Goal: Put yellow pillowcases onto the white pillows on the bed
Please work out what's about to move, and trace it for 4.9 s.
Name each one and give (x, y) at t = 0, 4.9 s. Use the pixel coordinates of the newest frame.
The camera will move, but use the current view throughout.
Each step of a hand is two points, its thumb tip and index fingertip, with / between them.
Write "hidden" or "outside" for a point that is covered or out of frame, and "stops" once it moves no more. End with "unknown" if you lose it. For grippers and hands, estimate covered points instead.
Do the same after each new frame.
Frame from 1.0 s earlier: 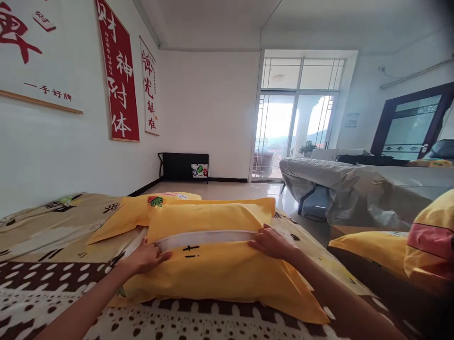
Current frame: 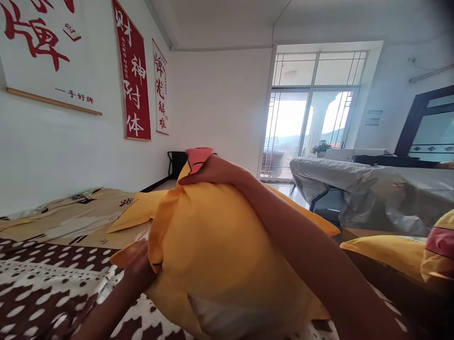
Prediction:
left hand: (154, 249)/(150, 260) (180, 237)/(179, 239)
right hand: (182, 185)/(190, 172) (273, 230)/(267, 226)

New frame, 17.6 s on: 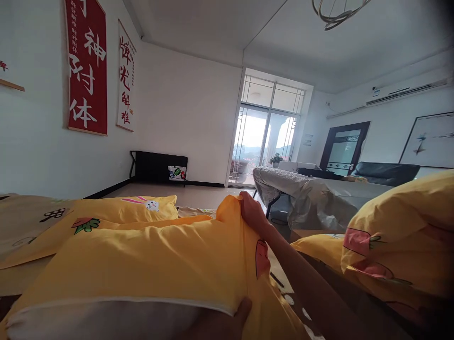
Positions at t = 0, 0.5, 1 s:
white pillow in a yellow pillowcase: (156, 279) (186, 280) (167, 256)
right hand: (243, 200)/(238, 198) (252, 195)/(247, 193) (258, 178)/(260, 183)

